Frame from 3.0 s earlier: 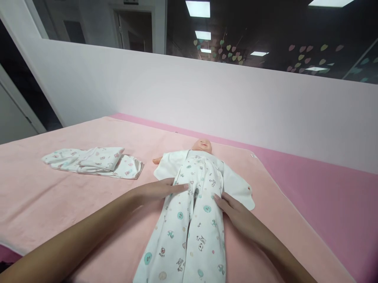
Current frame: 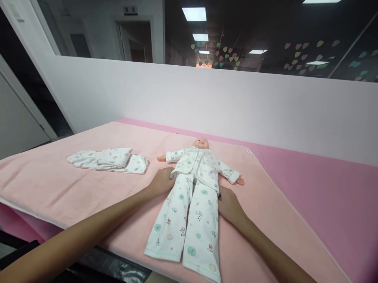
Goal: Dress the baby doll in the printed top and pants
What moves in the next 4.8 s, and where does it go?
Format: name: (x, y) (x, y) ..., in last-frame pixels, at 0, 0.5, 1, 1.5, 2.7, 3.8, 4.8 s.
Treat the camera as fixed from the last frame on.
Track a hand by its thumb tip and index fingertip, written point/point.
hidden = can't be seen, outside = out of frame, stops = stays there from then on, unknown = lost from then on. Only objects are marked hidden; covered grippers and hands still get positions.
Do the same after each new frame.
left hand: (181, 177)/(176, 180) (179, 172)/(184, 167) (194, 162)/(193, 163) (202, 163)/(196, 164) (198, 162)/(196, 166) (201, 163)/(198, 167) (202, 164)/(196, 166)
right hand: (214, 194)/(220, 199) (203, 183)/(209, 181) (204, 165)/(206, 171) (203, 159)/(202, 161) (200, 165)/(202, 163) stops

